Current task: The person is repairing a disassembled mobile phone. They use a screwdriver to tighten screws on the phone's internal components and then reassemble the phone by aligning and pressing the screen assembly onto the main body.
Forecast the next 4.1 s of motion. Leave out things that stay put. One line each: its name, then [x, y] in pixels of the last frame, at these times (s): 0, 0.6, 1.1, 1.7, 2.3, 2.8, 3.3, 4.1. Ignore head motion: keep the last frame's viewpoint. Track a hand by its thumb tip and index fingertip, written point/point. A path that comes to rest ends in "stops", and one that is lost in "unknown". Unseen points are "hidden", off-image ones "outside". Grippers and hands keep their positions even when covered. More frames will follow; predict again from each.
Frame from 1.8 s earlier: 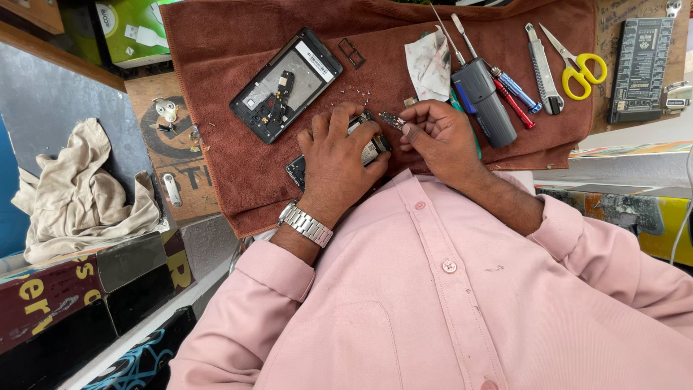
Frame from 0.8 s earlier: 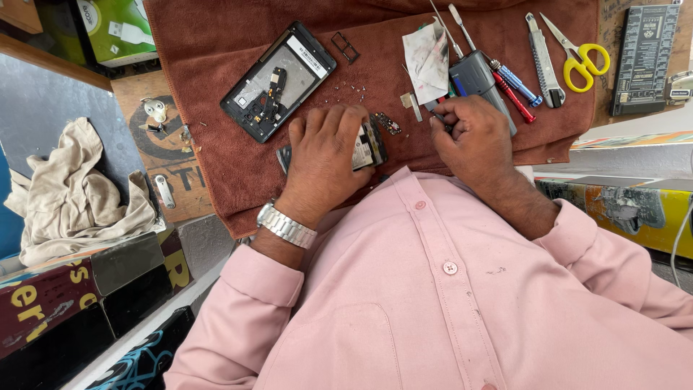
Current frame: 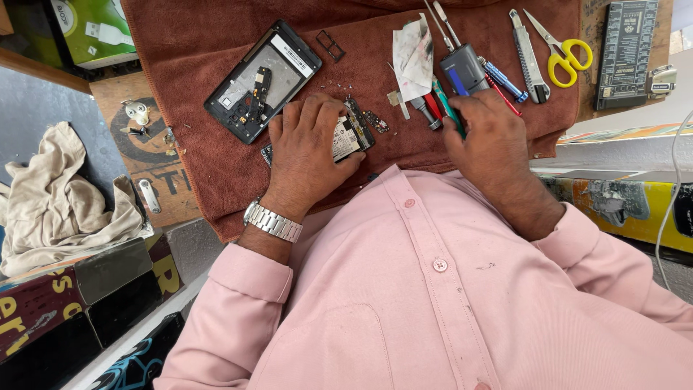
red tweezers: [432, 106] [454, 94] [453, 105] [383, 133] [379, 137] [382, 145] [421, 81] [424, 87]
right hand: [448, 122]/[455, 105] [466, 103]/[474, 104] [448, 111]/[476, 91] [391, 135]/[392, 129] [387, 140]/[387, 133] [392, 146]/[391, 140] [421, 95]/[428, 89] [376, 119]/[379, 119]

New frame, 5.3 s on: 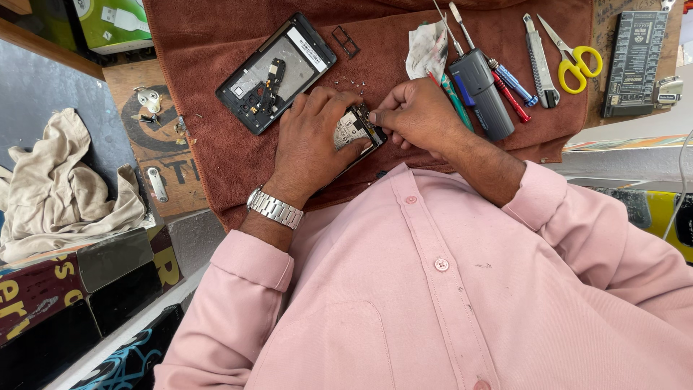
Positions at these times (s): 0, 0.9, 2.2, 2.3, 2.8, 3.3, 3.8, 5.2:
opened phone body with battery: [342, 139] [342, 139] [341, 139] [340, 139] [340, 139] [341, 140] [341, 142] [373, 135]
left hand: [368, 149]/[358, 101] [369, 149]/[354, 100] [368, 151]/[353, 99] [369, 150]/[354, 100] [369, 150]/[354, 98] [366, 151]/[352, 95] [364, 159]/[341, 101] [357, 137]/[361, 130]
right hand: [371, 118]/[380, 120] [369, 118]/[380, 120] [371, 123]/[382, 123] [373, 123]/[381, 123] [373, 124]/[382, 122] [369, 124]/[381, 124] [368, 123]/[370, 115] [375, 140]/[376, 124]

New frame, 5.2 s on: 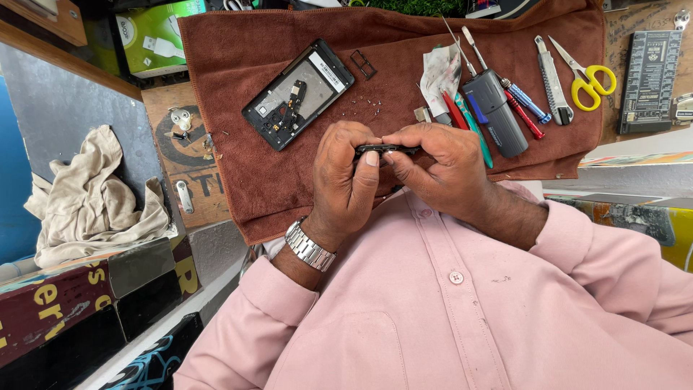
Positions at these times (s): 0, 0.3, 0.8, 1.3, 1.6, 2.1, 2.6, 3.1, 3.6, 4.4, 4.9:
left hand: [371, 154]/[375, 147] [373, 152]/[374, 147] [374, 152]/[375, 144] [376, 154]/[377, 146] [373, 163]/[381, 137] [376, 152]/[384, 134] [377, 151]/[383, 137] [376, 152]/[382, 142] stops
right hand: [388, 156]/[389, 141] [386, 156]/[389, 141] [390, 163]/[391, 139] [393, 155]/[391, 143] [398, 144]/[395, 136] [400, 144]/[397, 134] [398, 146]/[396, 136] stops

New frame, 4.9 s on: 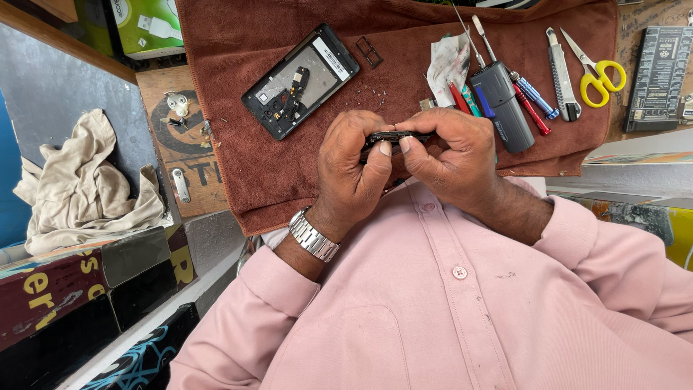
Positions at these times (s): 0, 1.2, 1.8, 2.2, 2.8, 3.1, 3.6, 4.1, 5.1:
opened phone body with battery: [395, 141] [395, 140] [397, 139] [397, 140] [397, 140] [396, 112] [379, 139] [370, 147] [370, 147]
small circuit board: hidden hidden hidden hidden hidden [434, 84] [405, 119] [405, 126] [405, 126]
left hand: [384, 144]/[386, 135] [382, 148]/[387, 137] [386, 143]/[390, 133] [383, 146]/[385, 135] [385, 145]/[388, 132] [379, 129]/[364, 86] [384, 172]/[374, 109] [339, 98]/[337, 98] [341, 110]/[336, 102]
right hand: [405, 141]/[403, 130] [406, 140]/[404, 129] [406, 138]/[405, 128] [405, 139]/[405, 129] [405, 140]/[403, 130] [445, 93]/[435, 93] [416, 128]/[403, 125] [466, 121]/[466, 113] [456, 149]/[472, 145]

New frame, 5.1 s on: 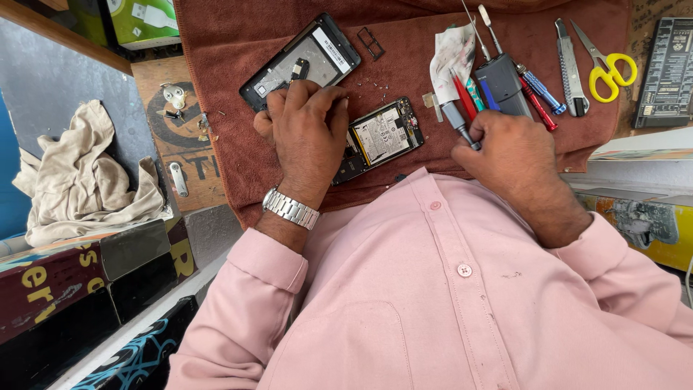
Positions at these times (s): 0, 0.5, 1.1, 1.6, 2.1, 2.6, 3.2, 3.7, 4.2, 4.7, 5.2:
grey precision screwdriver: [455, 118] [454, 99] [470, 99] [452, 119] [450, 120] [439, 115] [435, 111] [417, 101] [414, 97] hidden hidden
left hand: [344, 102]/[339, 94] [350, 101]/[345, 93] [374, 121]/[371, 107] [394, 126]/[392, 116] [395, 130]/[395, 119] [393, 125]/[391, 93] [399, 157]/[406, 120] [411, 159]/[409, 123] stops
right hand: [461, 144]/[477, 140] [454, 93]/[462, 86] [462, 105]/[504, 62] [450, 120]/[471, 103] [451, 120]/[469, 103] [434, 122]/[447, 104] [433, 116]/[440, 99] [424, 84]/[425, 78] [412, 93]/[399, 65] [426, 102]/[405, 75] [424, 105]/[422, 78]

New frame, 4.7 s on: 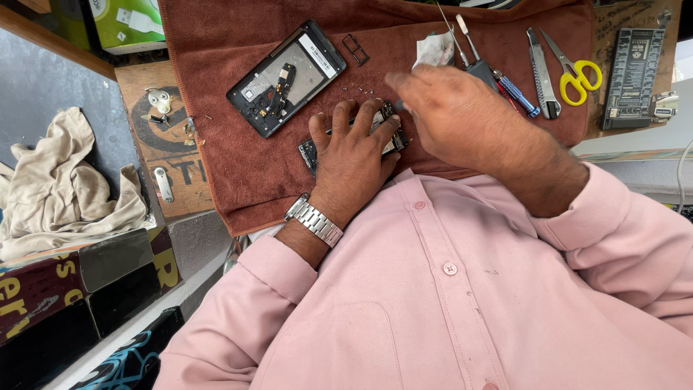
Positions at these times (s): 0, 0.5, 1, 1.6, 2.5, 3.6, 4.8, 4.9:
opened phone body with battery: [355, 138] [356, 136] [356, 137] [356, 138] [363, 141] [363, 141] [370, 136] [370, 137]
grey precision screwdriver: hidden hidden hidden hidden [425, 100] [409, 106] stops
black speaker module: [285, 81] [285, 81] [285, 81] [285, 81] [285, 81] [319, 92] [419, 113] [415, 118]
left hand: [396, 161]/[397, 122] [396, 161]/[397, 122] [397, 163]/[397, 122] [398, 162]/[396, 122] [353, 107]/[334, 115] [328, 93]/[313, 93] [386, 164]/[370, 101] [386, 164]/[370, 103]
right hand: [413, 102]/[393, 76] [411, 106]/[408, 80] [409, 107]/[385, 75] [399, 107]/[397, 90] [441, 120]/[434, 110] [420, 142]/[419, 119] [422, 122]/[422, 94] [420, 126]/[416, 103]

